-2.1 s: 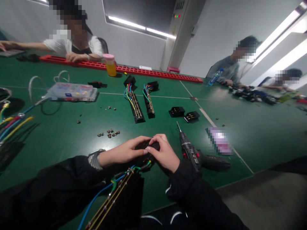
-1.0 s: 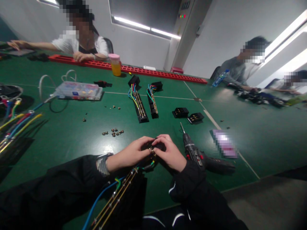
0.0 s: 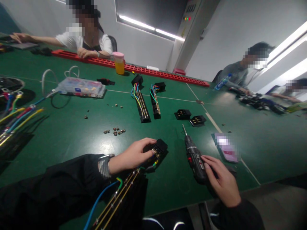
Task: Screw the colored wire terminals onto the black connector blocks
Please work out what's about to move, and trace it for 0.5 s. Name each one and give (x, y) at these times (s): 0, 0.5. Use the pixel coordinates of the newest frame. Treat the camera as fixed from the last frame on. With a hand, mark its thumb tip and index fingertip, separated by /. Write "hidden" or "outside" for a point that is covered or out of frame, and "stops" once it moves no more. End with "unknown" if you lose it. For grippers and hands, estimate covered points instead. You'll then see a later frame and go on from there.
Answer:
right hand: (206, 166)/(201, 158) (211, 170)/(203, 161)

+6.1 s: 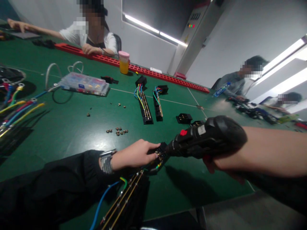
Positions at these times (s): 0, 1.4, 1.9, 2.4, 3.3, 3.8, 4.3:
black cordless screwdriver: hidden (193, 123) (196, 125) (200, 128) (201, 131) (201, 130) (197, 123)

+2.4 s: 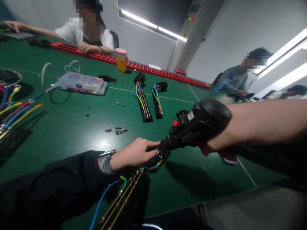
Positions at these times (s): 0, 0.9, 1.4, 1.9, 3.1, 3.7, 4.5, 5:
right hand: (205, 150)/(214, 157) (213, 158)/(217, 158) (205, 151)/(209, 156) (208, 140)/(204, 144) (210, 155)/(229, 156) (208, 154)/(221, 159) (211, 155)/(228, 158) (210, 155)/(229, 157)

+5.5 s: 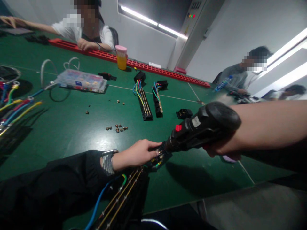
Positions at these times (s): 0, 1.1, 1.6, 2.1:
black cordless screwdriver: (203, 127) hidden (209, 127) (190, 113)
left hand: (160, 153)/(167, 145) (161, 155)/(166, 145) (157, 159)/(157, 151) (156, 159)/(149, 162)

